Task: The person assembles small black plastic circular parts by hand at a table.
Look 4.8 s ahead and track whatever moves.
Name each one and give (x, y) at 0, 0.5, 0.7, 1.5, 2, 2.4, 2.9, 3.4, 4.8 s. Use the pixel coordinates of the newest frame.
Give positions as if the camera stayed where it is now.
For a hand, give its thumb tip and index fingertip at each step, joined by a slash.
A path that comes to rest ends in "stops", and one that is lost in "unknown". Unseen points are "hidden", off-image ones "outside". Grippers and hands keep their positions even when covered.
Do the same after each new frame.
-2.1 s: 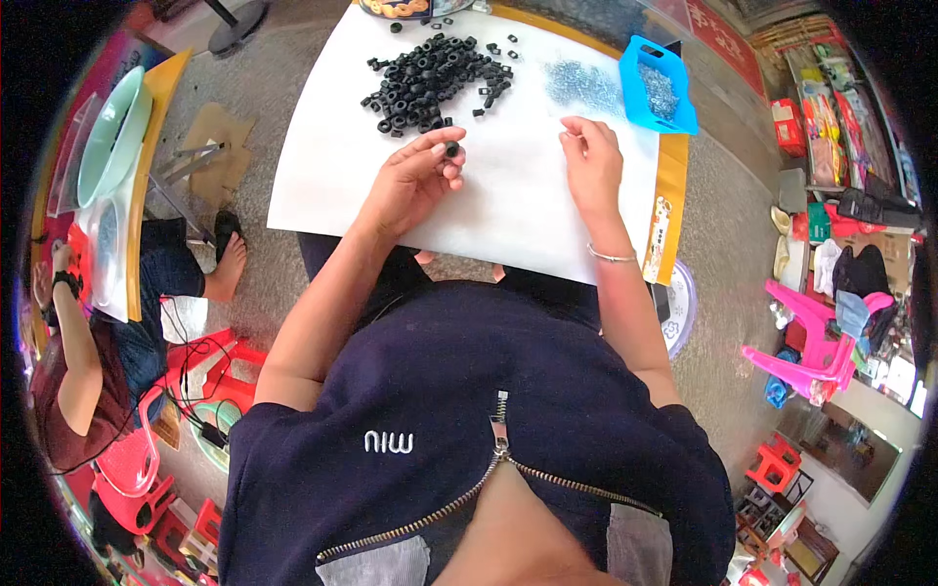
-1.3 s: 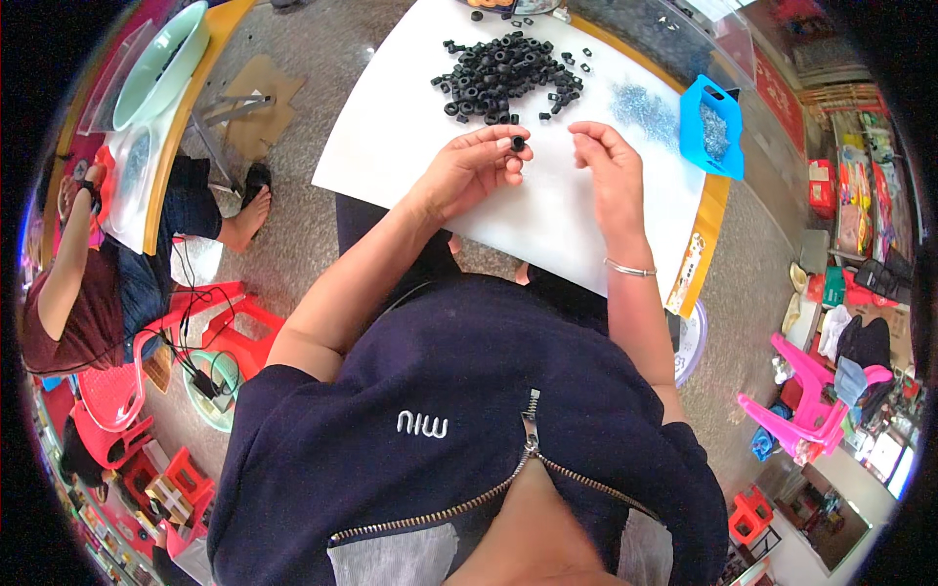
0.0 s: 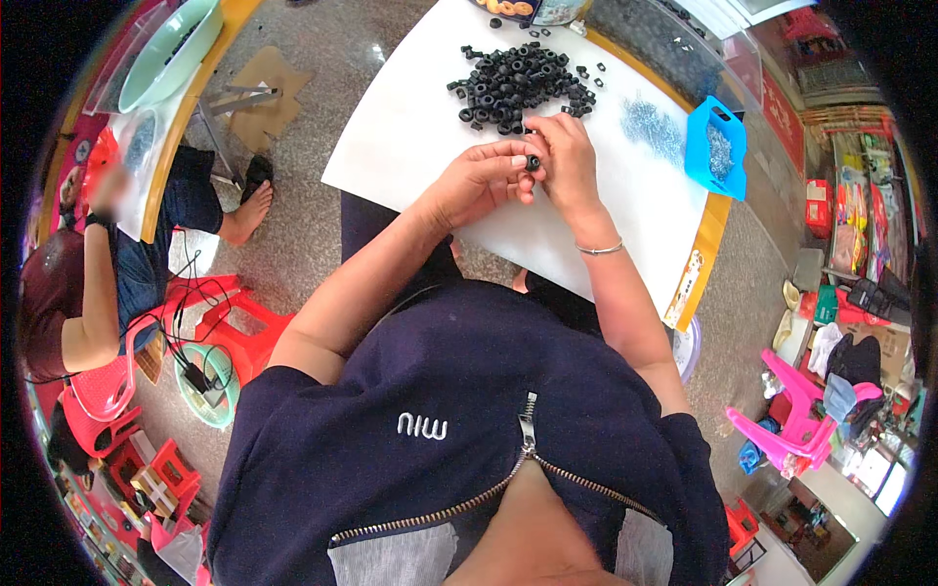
black round plastic cap: (532, 163) (530, 152) (535, 154) (546, 166) (546, 171) (560, 174) (567, 176) (568, 183) hidden
small black plastic insert: (528, 129) (556, 151) (556, 156) (558, 168) (554, 175) (570, 179) (581, 179) (576, 189) hidden
left hand: (520, 158)/(538, 155) (518, 150)/(535, 145) (522, 151)/(539, 145) (537, 163)/(550, 153) (540, 165)/(551, 162) (549, 168)/(562, 167) (556, 167)/(572, 165) (562, 181)/(569, 171) (577, 193)/(586, 195)
right hand: (533, 137)/(531, 125) (559, 158)/(558, 144) (560, 163)/(559, 147) (563, 175)/(564, 161) (560, 182)/(561, 172) (571, 186)/(574, 173) (587, 186)/(588, 176) (583, 197)/(586, 183) (585, 169)/(558, 165)

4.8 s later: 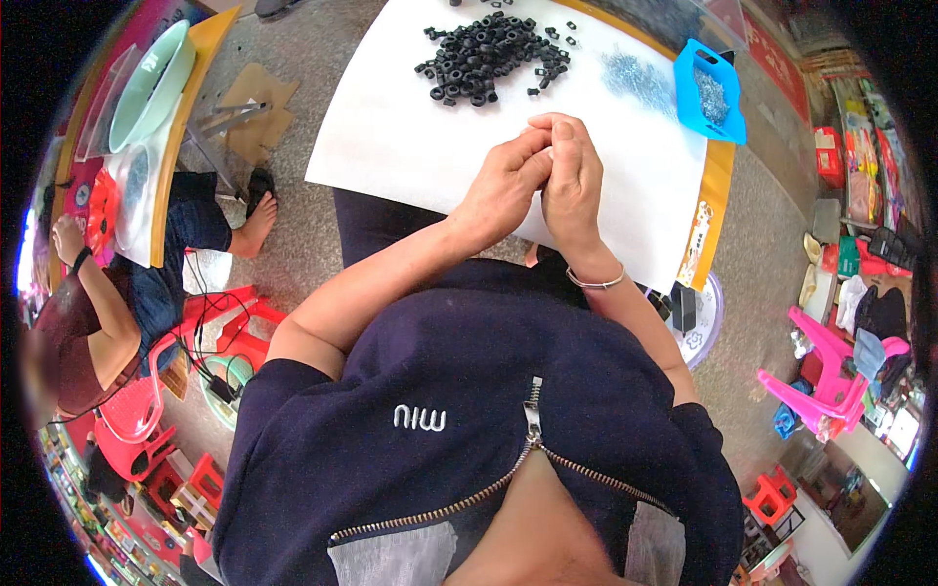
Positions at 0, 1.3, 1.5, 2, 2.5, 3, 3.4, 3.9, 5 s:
small black plastic insert: hidden (575, 152) (580, 154) (590, 156) (592, 155) (589, 157) (594, 154) (586, 159) (566, 167)
right hand: (564, 126)/(536, 127) (579, 163)/(579, 141) (586, 164)/(585, 144) (596, 165)/(593, 146) (604, 164)/(598, 150) (603, 165)/(595, 150) (602, 165)/(599, 146) (600, 170)/(594, 151) (574, 174)/(573, 161)

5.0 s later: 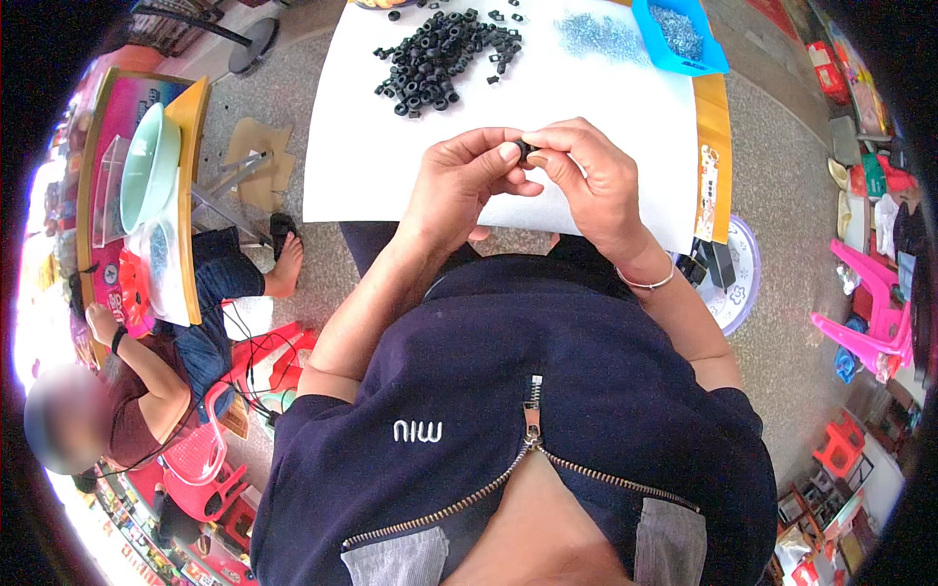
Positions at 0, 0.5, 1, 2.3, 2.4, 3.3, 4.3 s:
black round plastic cap: (523, 149) hidden hidden outside outside hidden hidden
black round plastic cap: hidden hidden hidden hidden hidden (486, 43) (486, 115)
left hand: (511, 145)/(524, 138) (529, 146)/(536, 141) (526, 132)/(546, 136) (467, 102)/(502, 106) (458, 100)/(492, 99) (477, 112)/(503, 107) (475, 114)/(491, 110)
right hand: (541, 153)/(535, 140) (538, 159)/(533, 142) (555, 129)/(544, 110) outside outside (492, 48)/(477, 38) (522, 117)/(517, 96)

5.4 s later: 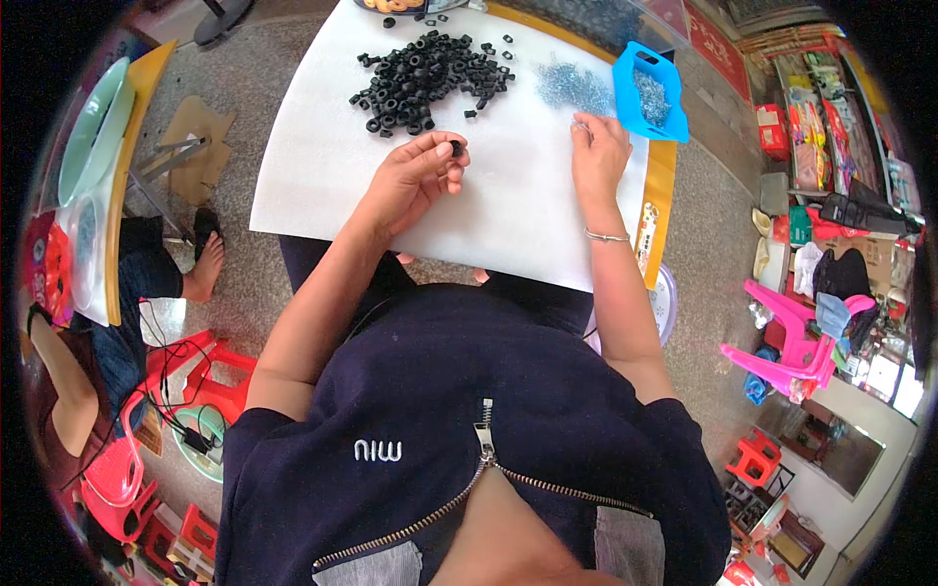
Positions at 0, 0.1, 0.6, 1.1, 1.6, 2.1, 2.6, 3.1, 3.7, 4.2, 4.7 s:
small black plastic insert: (471, 113) (471, 113) (471, 113) (471, 113) (471, 113) (471, 113) (471, 113) (471, 113) (470, 111) (490, 126) (472, 143)
right hand: (583, 130)/(581, 116) (584, 133)/(584, 120) (567, 146)/(567, 136) (535, 178)/(535, 155) (527, 175)/(541, 145) (563, 154)/(567, 146) (501, 150)/(499, 145) (475, 150)/(476, 147) (476, 119)/(471, 107) (498, 126)/(487, 117) (480, 148)/(475, 135)

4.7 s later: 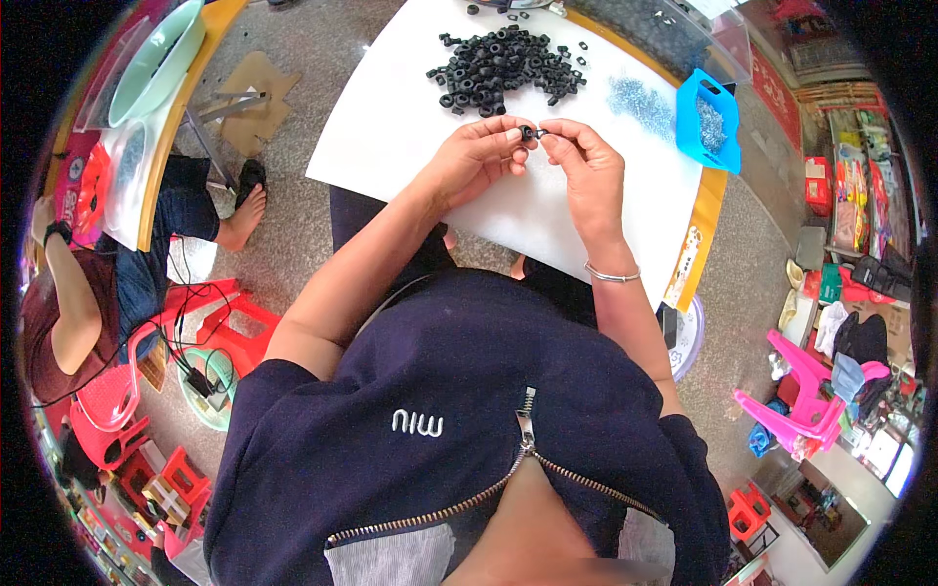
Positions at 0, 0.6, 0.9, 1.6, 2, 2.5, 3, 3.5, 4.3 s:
black round plastic cap: (526, 133) (527, 138) (529, 142) hidden hidden hidden (546, 153) (683, 4) hidden
left hand: (515, 130)/(530, 125) (517, 136)/(532, 134) (522, 140)/(535, 137) (537, 152)/(545, 154) (533, 151)/(545, 150) (545, 165)/(559, 156) (535, 140)/(552, 160) (508, 123)/(535, 136) (513, 136)/(536, 139)
right hand: (547, 140)/(544, 127) (543, 141)/(539, 129) (546, 149)/(544, 135) (545, 165)/(543, 147) (541, 161)/(536, 146) (551, 143)/(527, 142) (546, 161)/(541, 144) outside (550, 124)/(542, 112)

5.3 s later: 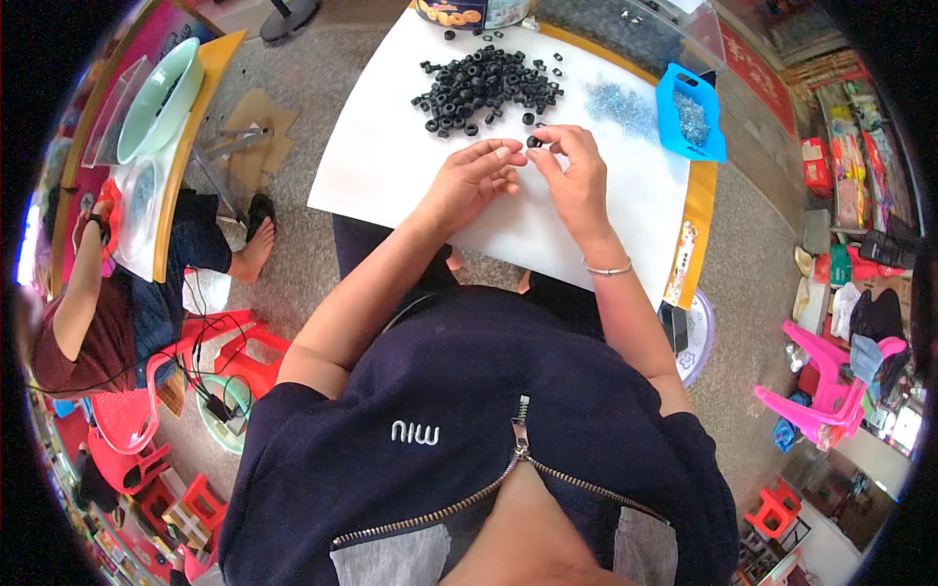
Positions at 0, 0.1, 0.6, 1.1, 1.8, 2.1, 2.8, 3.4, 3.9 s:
black round plastic cap: (533, 142) (525, 150) (513, 155) stops
small black plastic insert: hidden (541, 125) (541, 125) (541, 125) (541, 125) (541, 125) (542, 124) (522, 149) (519, 158)
right hand: (537, 153)/(539, 139) (530, 159)/(531, 142) (556, 178)/(553, 168) (608, 140)/(610, 131) (525, 156)/(522, 150) (533, 162)/(527, 149) (551, 129)/(553, 120) (534, 154)/(530, 148) (527, 165)/(525, 151)

